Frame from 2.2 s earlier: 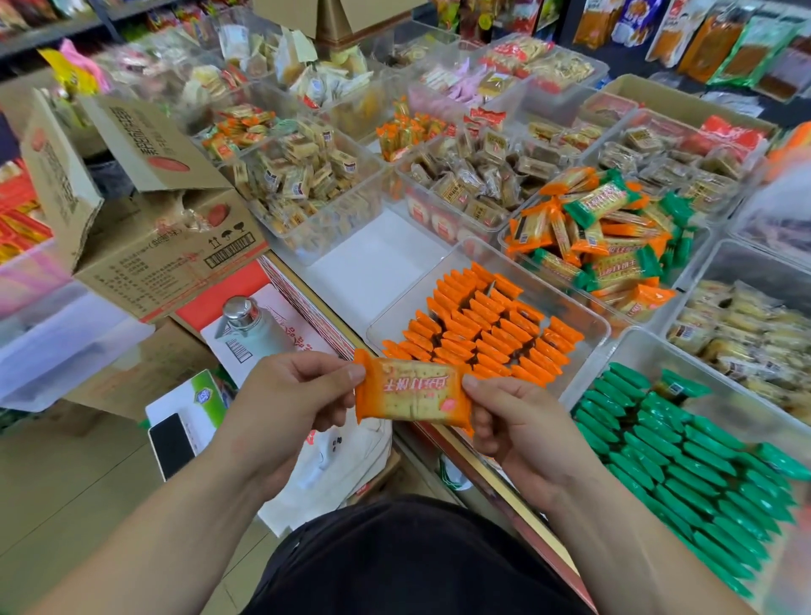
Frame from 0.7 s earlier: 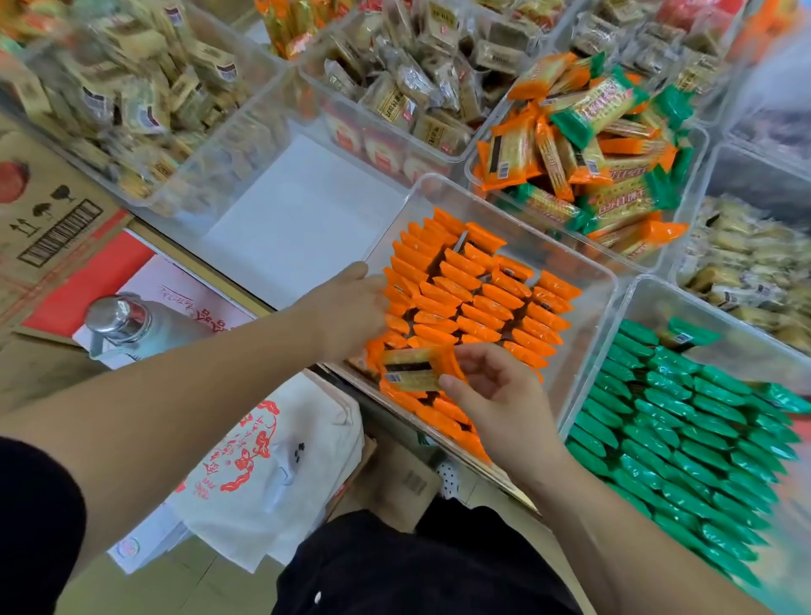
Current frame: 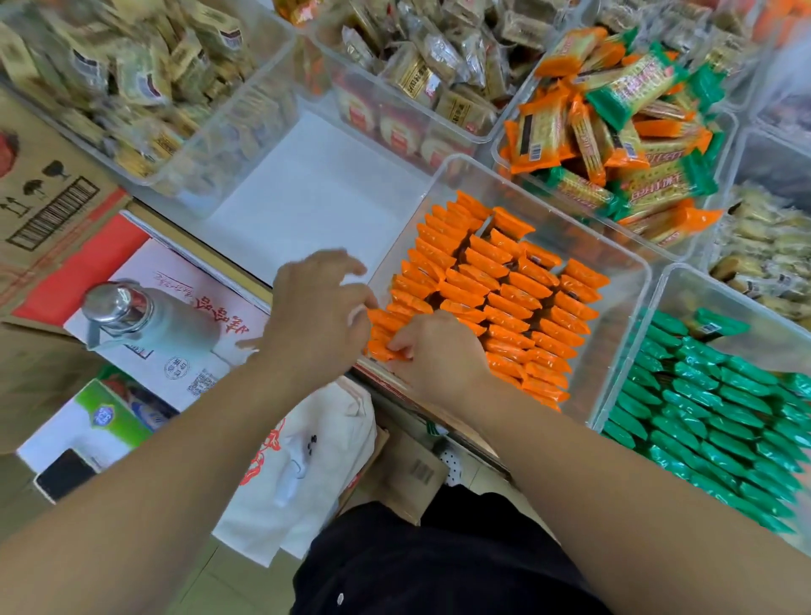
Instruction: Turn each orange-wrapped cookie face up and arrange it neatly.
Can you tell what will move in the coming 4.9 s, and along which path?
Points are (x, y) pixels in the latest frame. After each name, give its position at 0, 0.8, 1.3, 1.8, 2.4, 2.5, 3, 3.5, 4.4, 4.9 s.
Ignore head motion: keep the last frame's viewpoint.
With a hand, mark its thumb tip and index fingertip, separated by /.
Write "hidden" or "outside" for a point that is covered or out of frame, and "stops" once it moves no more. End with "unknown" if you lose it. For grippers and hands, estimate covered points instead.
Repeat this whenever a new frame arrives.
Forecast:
orange-wrapped cookie: (387, 337) hidden hidden (380, 354) stops
orange-wrapped cookie: hidden hidden (431, 322) (488, 322) (494, 429) (472, 448) (482, 525) (481, 547) (472, 487) (487, 359)
left hand: (363, 308)/(372, 309) (410, 407)/(403, 359) (426, 401)/(391, 374) (422, 415)/(384, 379) (400, 410)/(407, 391) (390, 439)/(417, 432) (366, 519)/(387, 518) (398, 548)/(369, 492) (385, 485)/(399, 494) (379, 329)/(376, 316)
right hand: (379, 352)/(389, 355) (404, 337)/(415, 349) (460, 322)/(468, 329) (519, 327)/(526, 338) (546, 423)/(542, 444) (532, 448)/(532, 475) (584, 524)/(575, 557) (546, 530)/(535, 469) (545, 431)/(515, 442) (513, 357)/(526, 337)

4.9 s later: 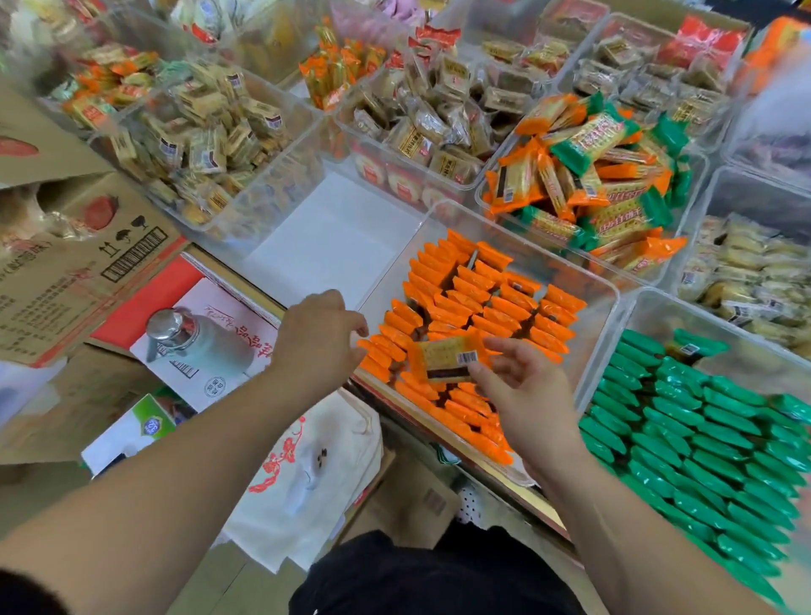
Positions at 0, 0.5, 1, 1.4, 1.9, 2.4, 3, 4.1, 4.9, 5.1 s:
orange-wrapped cookie: (447, 360) (413, 361) (402, 356) (386, 359) stops
orange-wrapped cookie: hidden hidden hidden (371, 300) (313, 329) (311, 375) (370, 438) (377, 460) (413, 408) (448, 362)
left hand: (368, 340)/(367, 329) (358, 335)/(359, 335) (360, 330)/(366, 327) (359, 281)/(348, 286) (275, 331)/(279, 335) (277, 384)/(279, 389) (317, 433)/(325, 424) (292, 457)/(312, 446) (341, 417)/(358, 402) (366, 342)/(369, 339)
right hand: (473, 360)/(484, 343) (439, 374)/(438, 354) (414, 367)/(411, 349) (387, 361)/(392, 361) (399, 367)/(387, 367) (402, 360)/(386, 369) (414, 437)/(414, 437) (456, 462)/(429, 437) (456, 390)/(465, 372) (470, 356)/(482, 337)

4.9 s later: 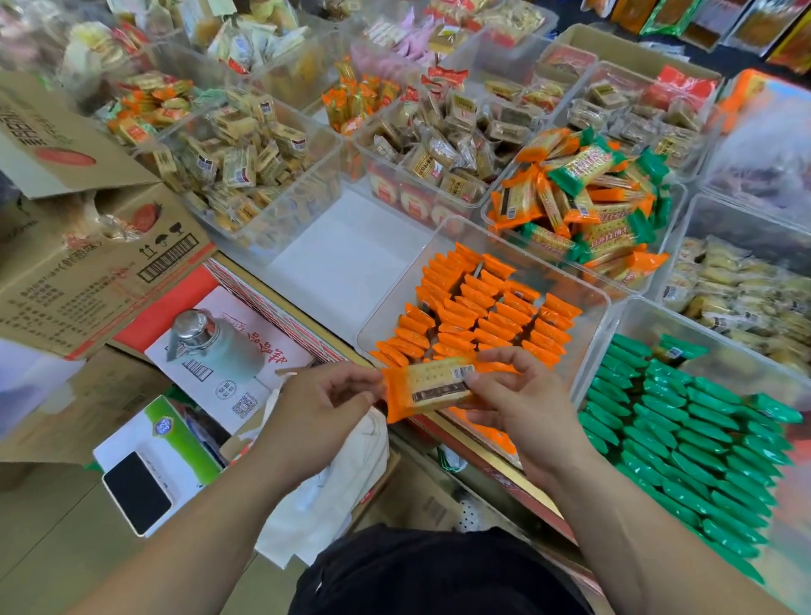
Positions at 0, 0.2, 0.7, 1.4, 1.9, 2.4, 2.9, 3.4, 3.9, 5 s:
orange-wrapped cookie: (433, 385) (460, 353) (453, 352) (410, 345) (397, 345) stops
orange-wrapped cookie: hidden hidden hidden (399, 301) (341, 298) (338, 335) (421, 389) (450, 418) (442, 416) (461, 361)
left hand: (368, 394)/(384, 381) (387, 334)/(389, 333) (399, 331)/(391, 334) (377, 279)/(368, 285) (313, 310)/(315, 315) (313, 345)/(320, 345) (355, 399)/(366, 408) (378, 435)/(387, 437) (373, 428)/(388, 408) (414, 382)/(419, 369)
right hand: (469, 372)/(477, 357) (480, 346)/(491, 331) (468, 363)/(473, 344) (415, 360)/(415, 351) (405, 341)/(401, 340) (431, 353)/(423, 352) (474, 409)/(476, 390) (507, 423)/(516, 411) (495, 438)/(486, 410) (495, 357)/(503, 346)

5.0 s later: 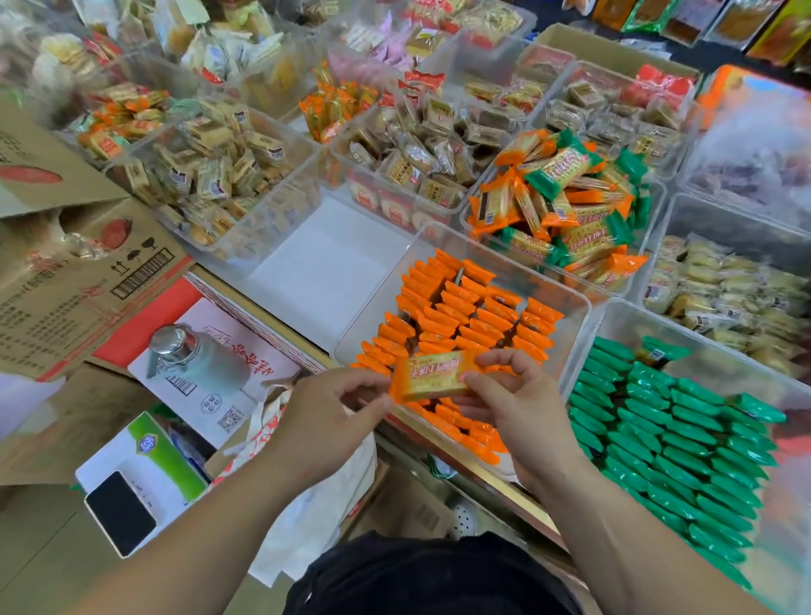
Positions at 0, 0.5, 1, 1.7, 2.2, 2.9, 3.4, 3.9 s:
orange-wrapped cookie: (435, 375) (451, 356) (433, 352) (450, 356) (421, 334) (385, 345) (380, 341) hidden
orange-wrapped cookie: hidden hidden hidden hidden (379, 316) (329, 329) (324, 335) (384, 387)
left hand: (388, 398)/(393, 384) (393, 332)/(386, 334) (378, 320)/(383, 332) (402, 336)/(386, 339) (361, 311)/(366, 308) (307, 331)/(312, 324) (297, 335)/(305, 327) (334, 376)/(340, 374)
right hand: (469, 369)/(477, 357) (468, 364)/(474, 340) (445, 366)/(443, 346) (462, 370)/(466, 348) (433, 342)/(437, 324) (405, 363)/(399, 363) (404, 360)/(388, 343) (429, 385)/(428, 376)

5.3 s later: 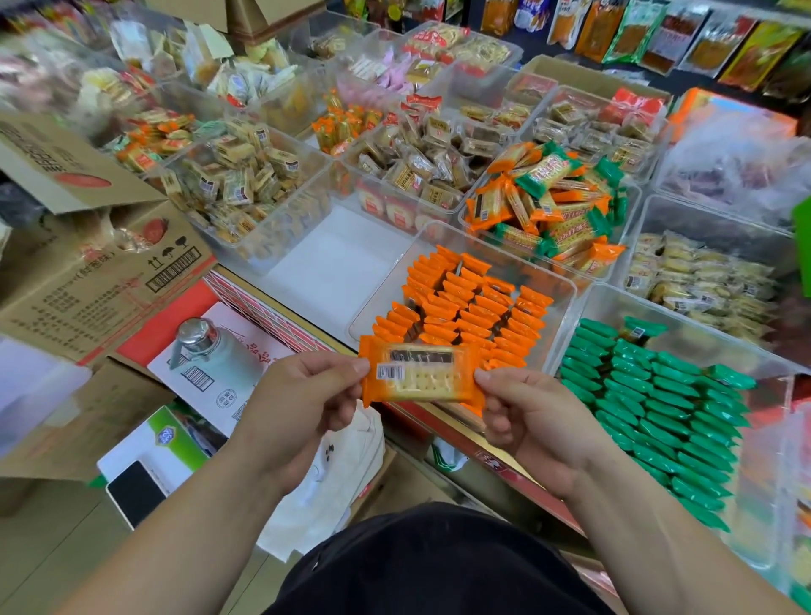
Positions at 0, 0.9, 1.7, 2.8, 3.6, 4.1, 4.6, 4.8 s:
orange-wrapped cookie: (419, 373) (437, 346) (470, 309) (411, 298) (389, 309) hidden hidden hidden
orange-wrapped cookie: hidden hidden hidden (388, 248) (338, 289) (351, 304) (429, 319) (452, 331)
left hand: (361, 363)/(369, 382) (392, 354)/(398, 354) (407, 317)/(396, 315) (387, 262)/(381, 255) (330, 307)/(326, 304) (339, 317)/(339, 313) (395, 337)/(390, 329) (406, 348)/(404, 339)
right hand: (472, 379)/(487, 399) (478, 340)/(468, 350) (479, 311)/(489, 303) (409, 310)/(414, 298) (406, 323)/(396, 309) (427, 340)/(420, 338) (464, 346)/(463, 337) (482, 355)/(488, 349)

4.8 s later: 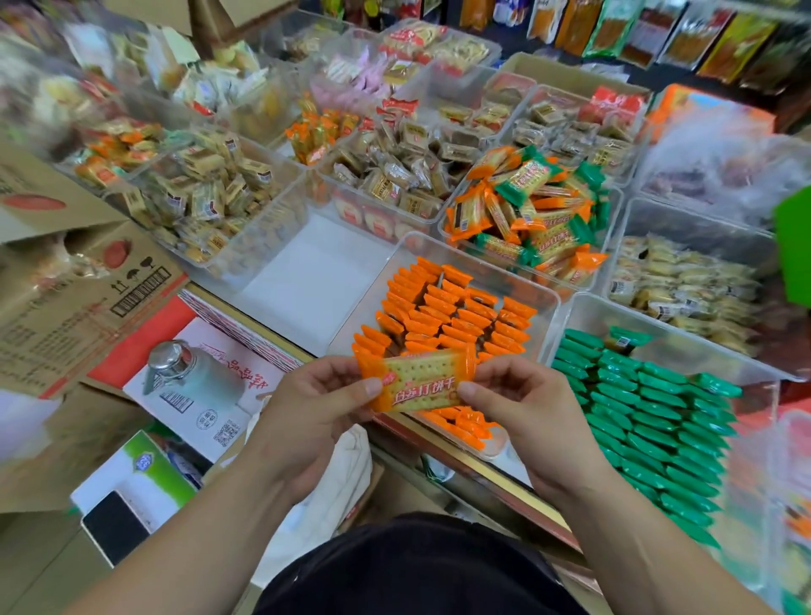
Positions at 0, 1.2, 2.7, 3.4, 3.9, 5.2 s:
orange-wrapped cookie: (419, 382) (305, 529) outside outside hidden hidden
orange-wrapped cookie: hidden hidden hidden hidden (407, 328) (396, 382)
left hand: (377, 386)/(376, 373) (310, 455)/(316, 453) (803, 591)/(787, 500) (413, 417)/(388, 385) (342, 376)/(351, 372) (338, 392)/(350, 394)
right hand: (459, 390)/(466, 383) (397, 488)/(389, 482) outside (534, 409)/(541, 398) (395, 329)/(403, 317) (425, 387)/(431, 375)

